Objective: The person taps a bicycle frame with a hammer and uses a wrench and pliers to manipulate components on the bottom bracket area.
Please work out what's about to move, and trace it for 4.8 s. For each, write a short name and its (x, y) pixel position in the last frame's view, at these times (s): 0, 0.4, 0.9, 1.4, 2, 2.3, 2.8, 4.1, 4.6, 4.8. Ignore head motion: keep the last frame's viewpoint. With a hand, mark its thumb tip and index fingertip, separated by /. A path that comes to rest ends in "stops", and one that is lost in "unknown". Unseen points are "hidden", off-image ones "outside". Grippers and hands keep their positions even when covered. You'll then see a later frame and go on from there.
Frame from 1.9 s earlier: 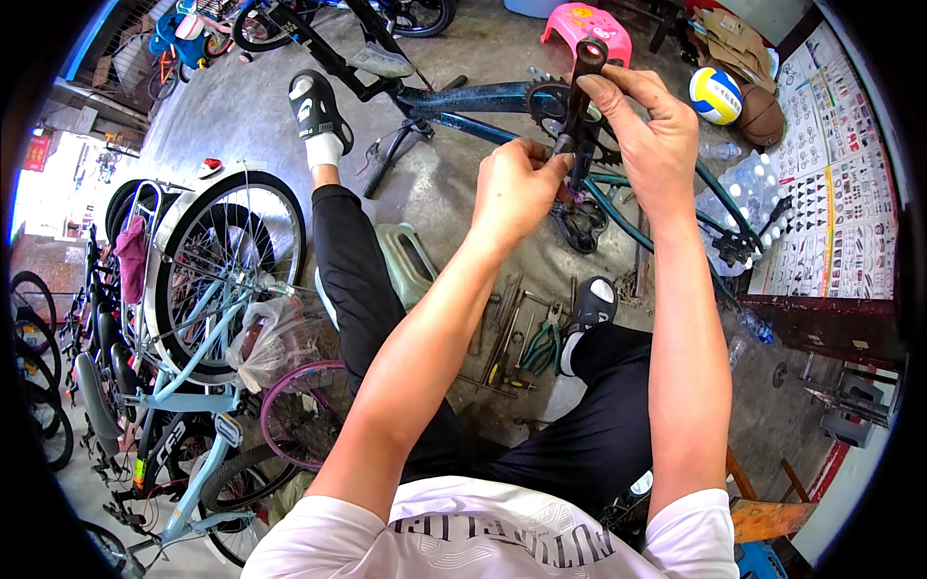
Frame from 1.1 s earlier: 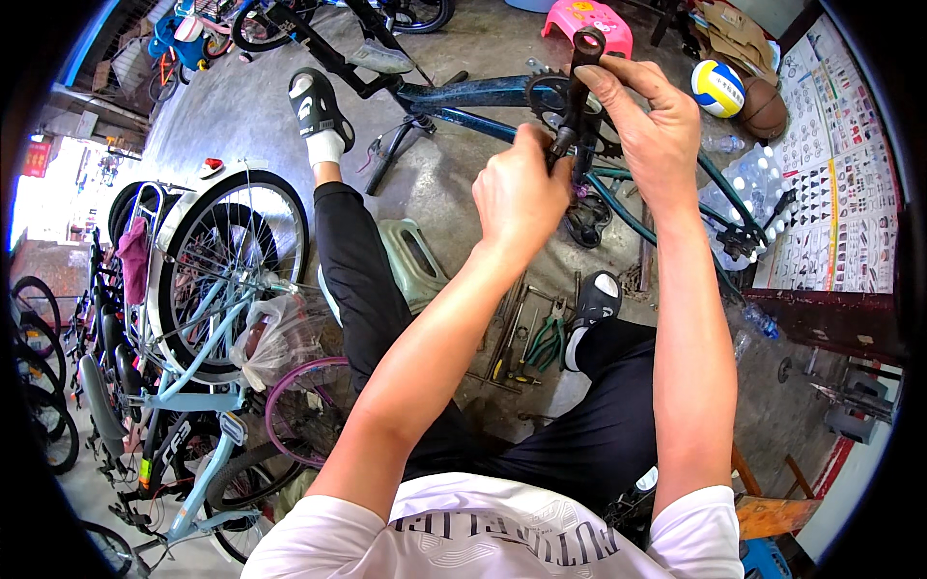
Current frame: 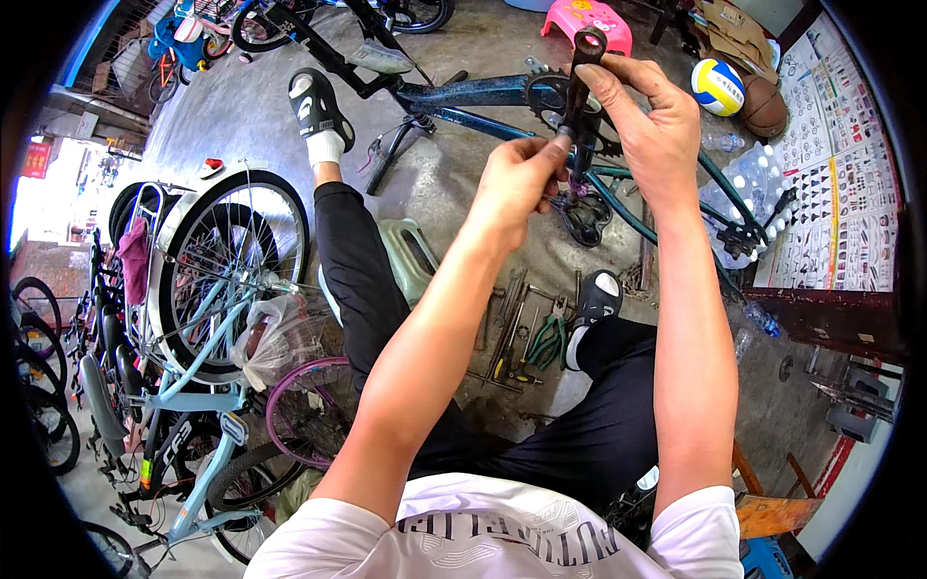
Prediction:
dark metal crank puller: (559, 145) (560, 144) (554, 155) (556, 157) (546, 170) (559, 147) (544, 162) (539, 172) stops
left hand: (564, 139)/(565, 162) (566, 148)/(558, 162) (565, 139)/(570, 164) (564, 136)/(574, 167) (559, 135)/(571, 167) (568, 164)/(542, 159) (544, 128)/(571, 162) (549, 130)/(574, 165) (550, 129)/(579, 165) (571, 144)/(566, 166)

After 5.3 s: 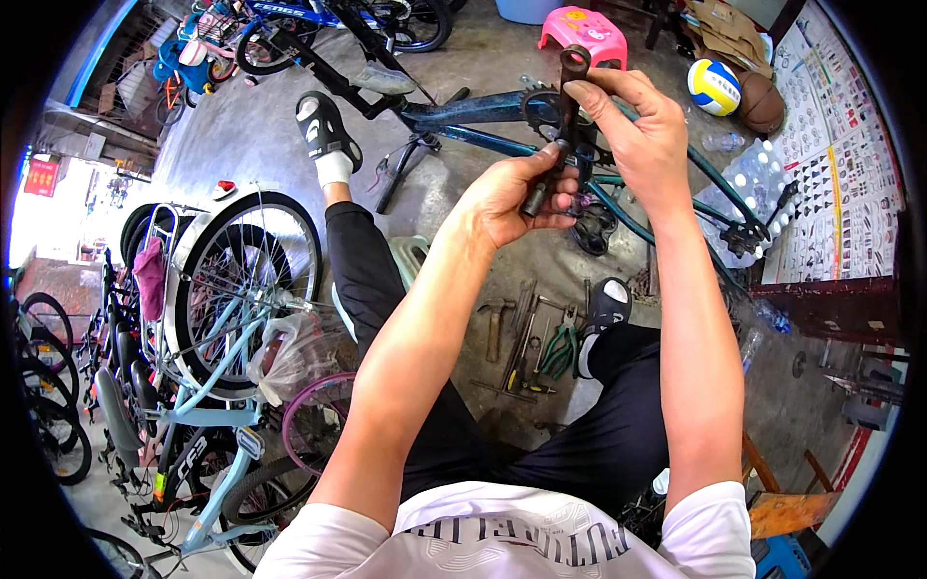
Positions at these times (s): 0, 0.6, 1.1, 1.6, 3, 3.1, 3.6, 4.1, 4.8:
black crank arm with chainring: (569, 101) (574, 101) (572, 112) hidden hidden (565, 103) (565, 103) (565, 103) (596, 110)
long steel wrench: hidden hidden hidden (553, 426) (568, 428) (563, 422) (636, 397) (632, 291) (495, 163)
left hand: (557, 148)/(570, 178) (562, 145)/(572, 179) (485, 195)/(508, 208) (516, 364)/(513, 371) (458, 365)/(465, 368) (459, 366)/(467, 368) (450, 322)/(457, 321) (540, 324)/(529, 286) (487, 184)/(485, 188)
right hand: (577, 94)/(581, 78) (582, 93)/(584, 77) (593, 85)/(591, 72) (654, 120)/(647, 120) (598, 432)/(606, 434) (602, 415)/(608, 423) (640, 396)/(646, 398) (623, 351)/(646, 330) (628, 35)/(615, 85)

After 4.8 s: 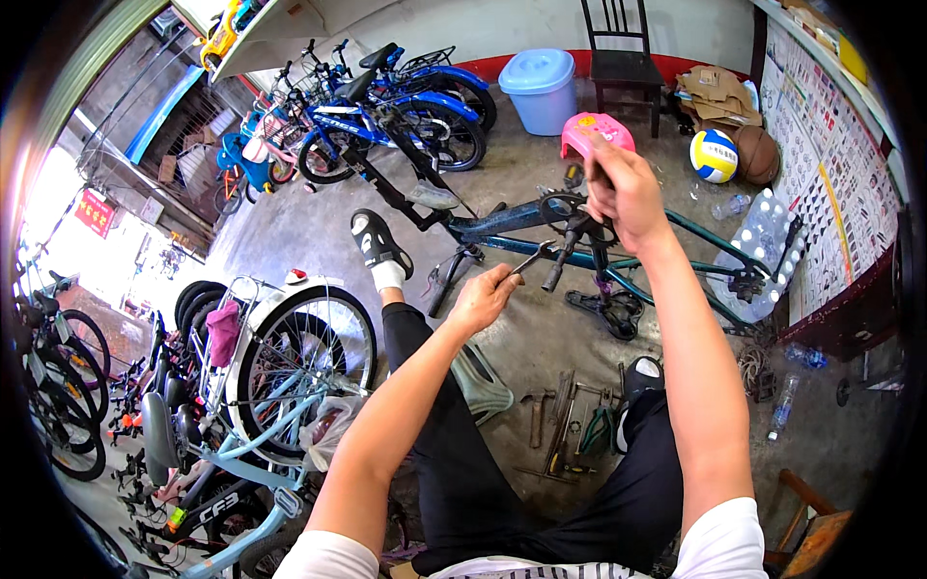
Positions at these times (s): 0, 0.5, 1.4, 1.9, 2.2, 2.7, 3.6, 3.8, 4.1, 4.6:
black crank arm with chainring: (588, 203) (595, 205) (588, 210) (585, 211) (590, 199) (580, 215) (585, 210) (587, 206) (587, 201) (565, 203)
long steel wrench: (524, 263) (545, 263) (549, 259) (529, 212) (543, 188) (622, 272) (610, 283) (602, 282) (602, 282) (539, 274)
left hand: (517, 279)/(516, 283) (550, 277)/(554, 281) (545, 268)/(535, 266) (500, 188)/(492, 174) (558, 187)/(543, 187) (673, 301)/(665, 271) (650, 318)/(647, 310) (617, 311)/(614, 307) (622, 314)/(620, 311) (536, 292)/(542, 277)
right hand: (588, 140)/(588, 179) (614, 147)/(610, 191) (592, 142)/(596, 183) (581, 136)/(584, 175) (580, 138)/(564, 162) (592, 179)/(573, 206) (585, 163)/(572, 193) (584, 160)/(572, 190) (581, 158)/(573, 186) (555, 160)/(548, 189)

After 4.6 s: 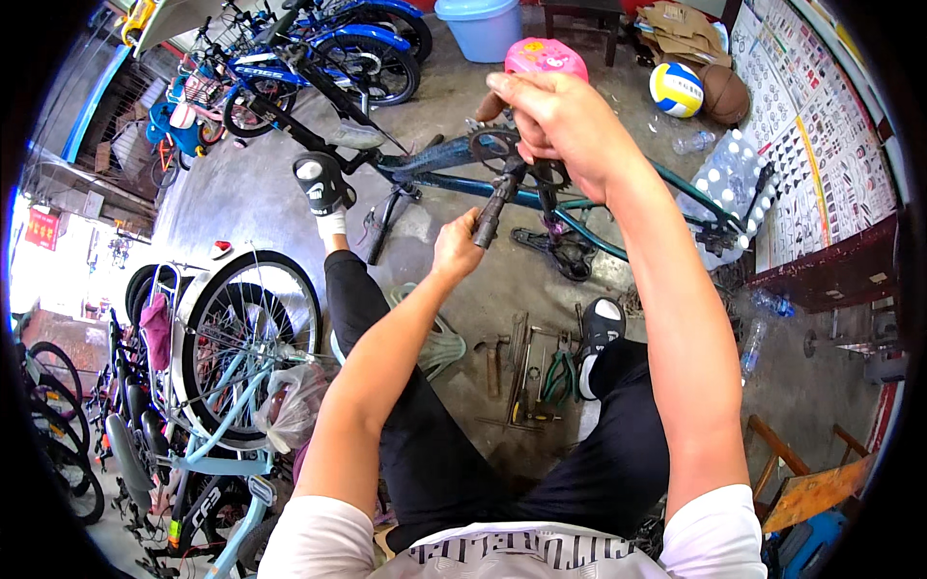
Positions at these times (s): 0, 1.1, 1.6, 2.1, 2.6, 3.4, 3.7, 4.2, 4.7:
black crank arm with chainring: (510, 138) (474, 143) (508, 141) (523, 137) (512, 158) (505, 125) (510, 138) stops
long steel wrench: (484, 214) (434, 154) (433, 152) (465, 138) (494, 160) (421, 164) (395, 181) (472, 255) (464, 253)
left hand: (481, 236)/(487, 219) (392, 137)/(379, 128) (372, 31)/(418, 39) outside outside (455, 130)/(457, 135) (432, 135)/(448, 166) (486, 218)/(505, 249) (492, 220)/(506, 246)
right hand: (496, 86)/(487, 123) (447, 73)/(447, 103) (470, 72)/(466, 117) (472, 45)/(438, 102) (500, 40)/(481, 96) (476, 54)/(463, 90) (470, 51)/(460, 85) stops

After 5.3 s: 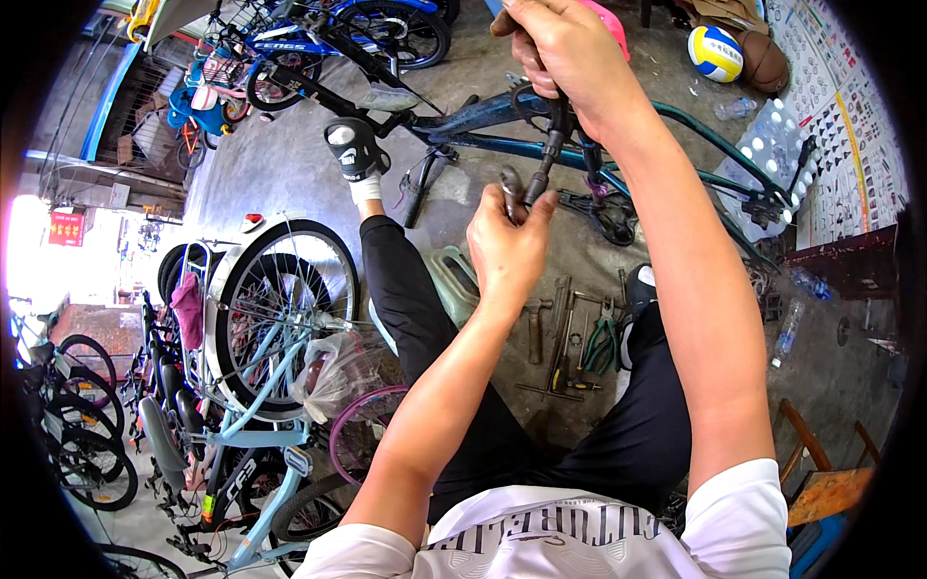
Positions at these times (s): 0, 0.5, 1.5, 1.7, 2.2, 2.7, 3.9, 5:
black crank arm with chainring: (550, 90) (549, 76) (553, 50) (548, 56) (541, 61) (545, 80) (509, 118) (528, 139)
long steel wrench: (513, 200) (402, 172) (531, 66) (539, 63) (524, 69) (576, 219) (591, 174) (620, 205)
teal bicycle frame: (488, 111) (488, 111) (488, 111) (488, 111) (488, 111) (488, 111) (497, 105) (526, 102)
left hand: (543, 194)/(526, 205) (392, 147)/(420, 144) (557, 102)/(531, 99) (569, 113)/(535, 105) (543, 105)/(516, 91) (549, 179)/(554, 157) (480, 72)/(457, 96) (506, 144)/(466, 133)
right hand: outside/(501, 32) (510, 4)/(501, 40) outside/(497, 46) outside/(502, 45) outside/(493, 24) (586, 128)/(549, 185) (590, 183)/(595, 178) (612, 225)/(637, 243)

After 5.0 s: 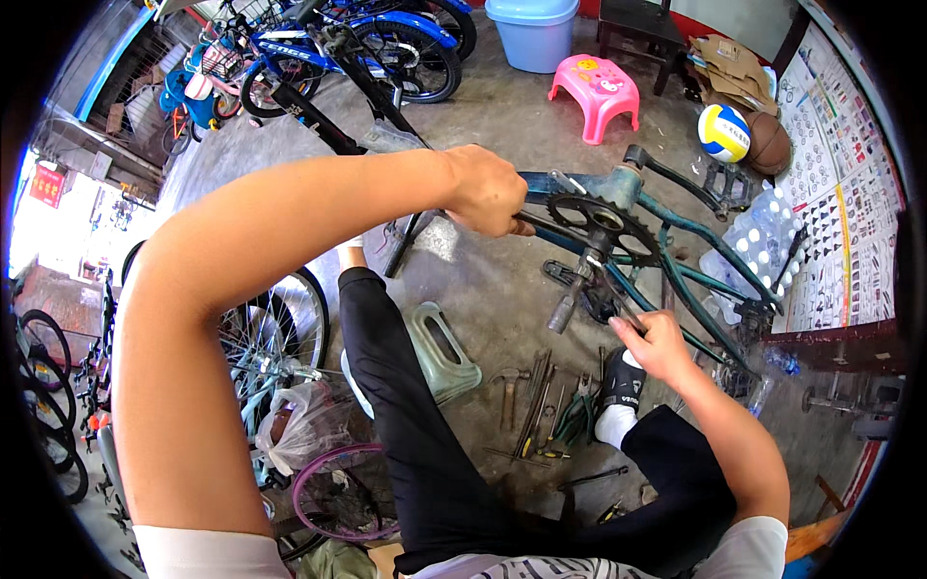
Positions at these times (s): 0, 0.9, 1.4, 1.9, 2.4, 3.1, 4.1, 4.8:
black crank arm with chainring: (547, 230) (540, 253) (542, 253) (564, 288) (573, 263) (544, 215) (540, 224) (547, 248)
long steel wrench: (623, 304) (611, 322) (611, 319) (581, 329) (604, 304) (661, 305) (627, 308) (603, 306)
teal bicycle frame: (550, 187) (546, 187) (544, 186) (551, 208) (537, 187) (547, 189) (544, 185) (532, 185)
left hand: (525, 234)/(480, 211) (509, 243)/(488, 233) (512, 249)/(490, 237) (564, 278)/(559, 281) (561, 274)/(551, 269) (495, 195)/(488, 193) (500, 207)/(500, 201) (541, 227)/(520, 238)
right hand: (614, 326)/(633, 341) (608, 336)/(631, 343) (598, 330)/(624, 338) (541, 305)/(542, 297) (583, 308)/(590, 314) (676, 330)/(682, 327) (627, 323)/(648, 340) (587, 308)/(607, 320)

